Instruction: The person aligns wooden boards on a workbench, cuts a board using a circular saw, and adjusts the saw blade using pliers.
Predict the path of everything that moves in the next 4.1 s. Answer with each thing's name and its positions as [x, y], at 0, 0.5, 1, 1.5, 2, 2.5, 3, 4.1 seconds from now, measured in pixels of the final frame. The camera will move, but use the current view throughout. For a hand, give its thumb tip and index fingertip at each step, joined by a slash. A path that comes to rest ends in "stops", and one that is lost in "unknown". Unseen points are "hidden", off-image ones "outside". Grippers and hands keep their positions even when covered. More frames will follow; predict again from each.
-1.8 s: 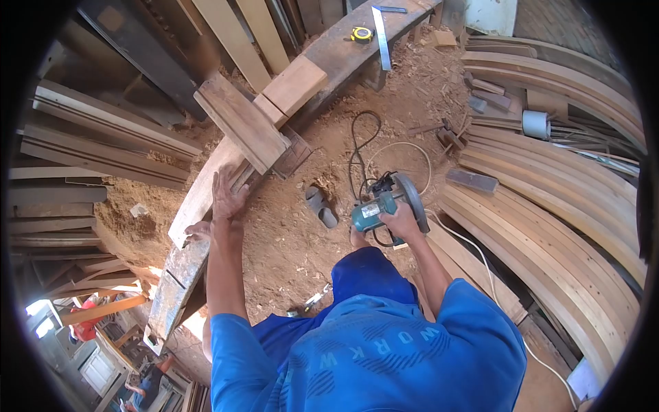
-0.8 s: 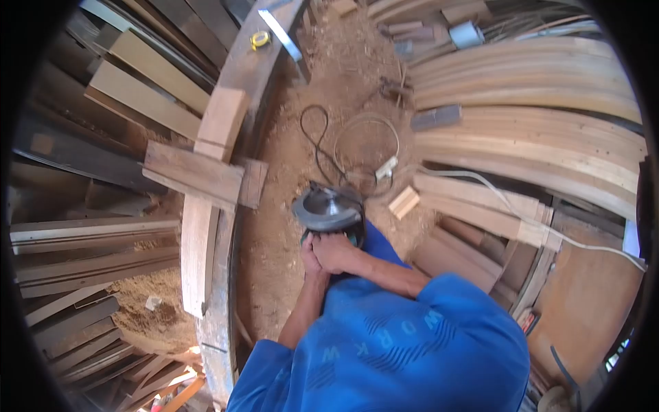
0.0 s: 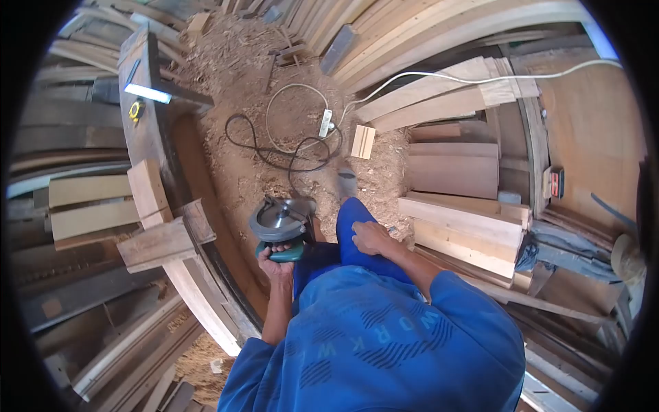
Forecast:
teal circular saw: [282, 228] [306, 235] [278, 259] [283, 280] [304, 282] [314, 281] [288, 255] [301, 225]
left hand: [267, 249]/[270, 247] [294, 246]/[295, 249] [277, 263]/[277, 266] [283, 286]/[286, 286] [308, 297]/[310, 298] [315, 301]/[318, 302] [280, 278]/[282, 280] [279, 231]/[277, 233]
right hand: [355, 239]/[359, 234] [387, 217]/[388, 217] [353, 188]/[355, 192] [293, 224]/[294, 225] [367, 183]/[371, 185] [407, 188]/[411, 189] [403, 201]/[406, 201] [377, 265]/[374, 268]

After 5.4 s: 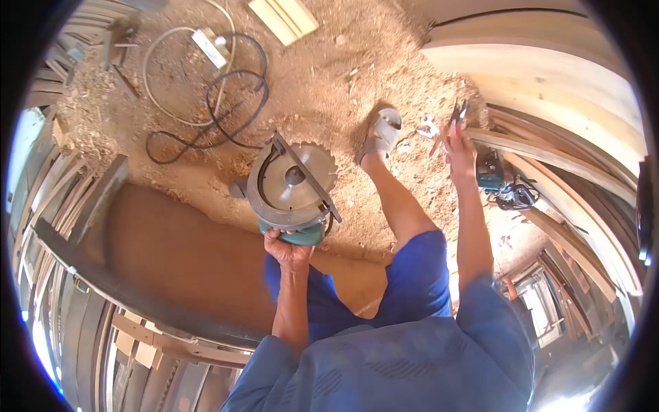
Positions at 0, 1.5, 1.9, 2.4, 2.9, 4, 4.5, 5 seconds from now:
teal circular saw: [290, 194] [213, 304] [213, 302] [210, 311] [219, 309] [235, 299] [239, 299] [242, 297]
red-handled pliers: [453, 124] outside outside [362, 410] outside outside outside outside
left hand: [275, 231]/[274, 221] [213, 343]/[215, 341] [216, 343]/[217, 342] [213, 351]/[213, 348] [219, 348]/[220, 345] [227, 333]/[232, 333] stops
right hand: [453, 134]/[449, 134] outside [375, 408]/[356, 389] [370, 369]/[358, 361] [370, 376]/[361, 368] [374, 395]/[359, 386] outside [372, 398]/[358, 398]

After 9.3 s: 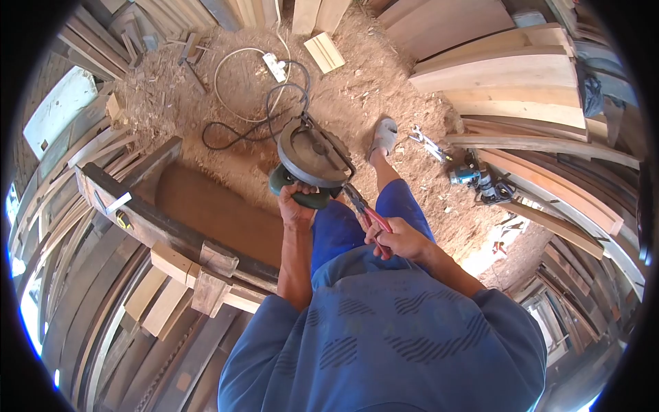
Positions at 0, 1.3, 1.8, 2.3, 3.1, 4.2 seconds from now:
right hand: [380, 240]/[373, 241] [380, 239]/[375, 238] [380, 247]/[378, 243] [381, 254]/[382, 249] [375, 242]/[374, 246] [374, 242]/[375, 249]

